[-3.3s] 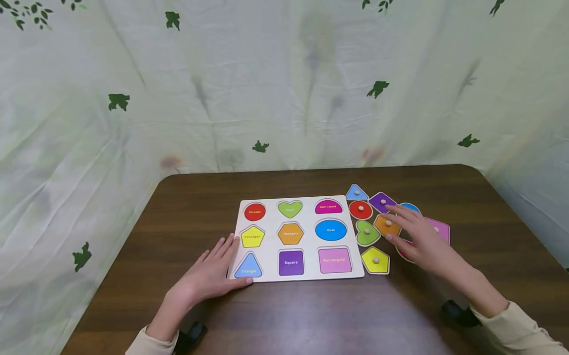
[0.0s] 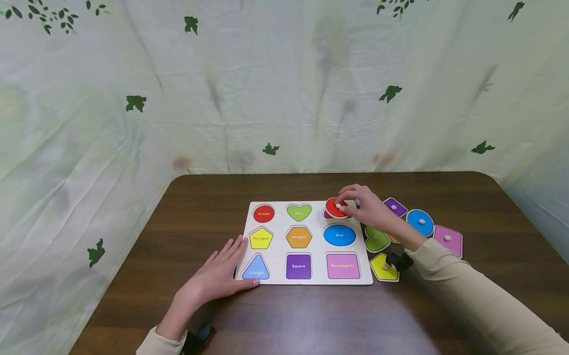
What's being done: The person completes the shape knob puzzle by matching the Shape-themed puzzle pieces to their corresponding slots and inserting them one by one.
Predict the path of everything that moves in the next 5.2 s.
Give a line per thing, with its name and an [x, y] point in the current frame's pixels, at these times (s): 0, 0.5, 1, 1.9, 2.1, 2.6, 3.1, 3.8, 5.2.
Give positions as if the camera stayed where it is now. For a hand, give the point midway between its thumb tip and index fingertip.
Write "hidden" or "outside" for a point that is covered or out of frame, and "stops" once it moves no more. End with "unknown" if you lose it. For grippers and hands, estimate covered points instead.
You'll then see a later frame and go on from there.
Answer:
red circle puzzle piece: [337, 208] [317, 207] [300, 209] [275, 208] [272, 208] [265, 212] stops
right hand: [330, 208] [309, 207] [293, 209] [268, 208] [264, 208] [257, 211] [254, 213] [258, 207] [325, 207]

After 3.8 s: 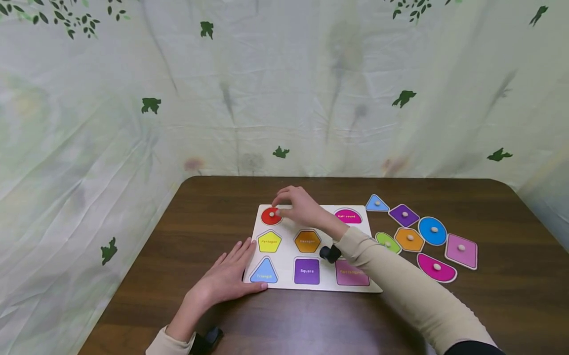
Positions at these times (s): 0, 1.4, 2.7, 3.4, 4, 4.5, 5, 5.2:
green heart puzzle piece: [387, 242] [387, 242] [387, 245] [388, 245] [388, 239] [383, 235] [374, 232] [371, 231]
right hand: [267, 210] [335, 211] [378, 244] [378, 246] [380, 240] [375, 237] [367, 232] [365, 231]

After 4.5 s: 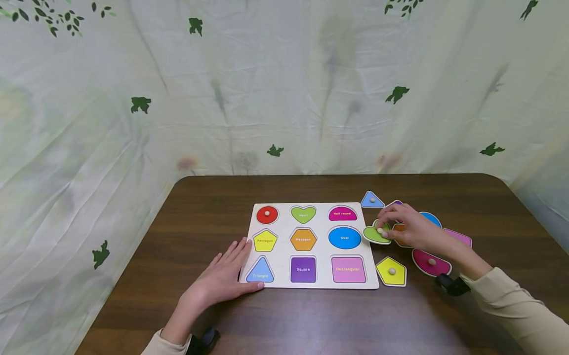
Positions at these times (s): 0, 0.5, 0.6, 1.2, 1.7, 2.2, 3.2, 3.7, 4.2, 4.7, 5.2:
green heart puzzle piece: [378, 233] [369, 230] [366, 228] [352, 221] [337, 216] [325, 214] [304, 213] stops
right hand: [370, 234] [362, 230] [360, 229] [346, 223] [330, 217] [318, 214] [297, 211] [294, 214] [298, 210] [311, 210] [335, 212]

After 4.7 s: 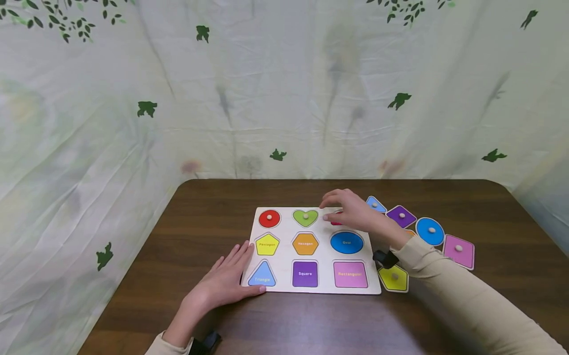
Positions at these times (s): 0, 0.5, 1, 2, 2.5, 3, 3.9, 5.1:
magenta half-round puzzle piece: [434, 267] [434, 267] [434, 267] [434, 267] [435, 270] [430, 265] [397, 240] [356, 221]
right hand: [314, 214] [337, 216] [365, 224] [419, 266] [422, 270] [419, 266] [389, 241] [350, 220]

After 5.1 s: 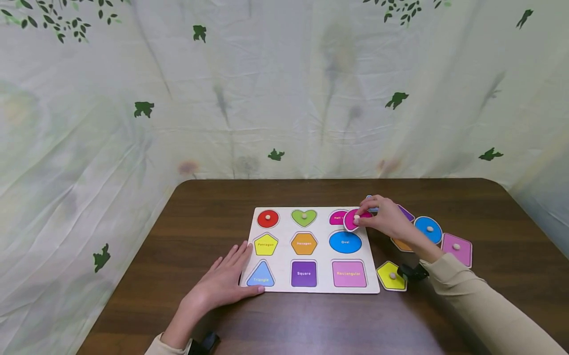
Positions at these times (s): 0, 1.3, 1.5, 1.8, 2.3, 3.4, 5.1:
magenta half-round puzzle piece: [355, 220] [341, 217] stops
right hand: [348, 219] [333, 218] [334, 218] [334, 217] [347, 214] [377, 262] [381, 269]

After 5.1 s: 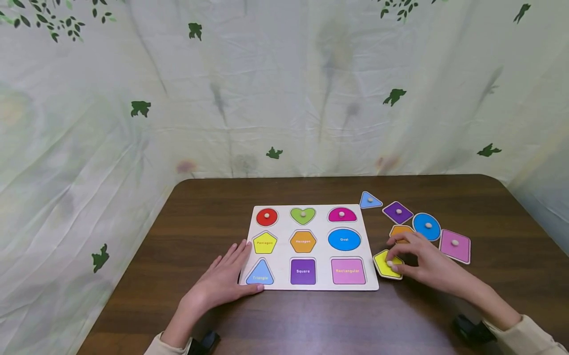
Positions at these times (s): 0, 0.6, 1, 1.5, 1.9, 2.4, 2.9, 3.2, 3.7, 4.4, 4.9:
yellow pentagon puzzle piece: [389, 264] [371, 253] [356, 249] [343, 246] [331, 245] [316, 242] [297, 241] [288, 241] [275, 241] [265, 242] [263, 242]
right hand: [380, 266] [362, 256] [349, 251] [335, 249] [324, 248] [308, 245] [287, 243] [278, 242] [266, 241] [256, 241] [254, 242]

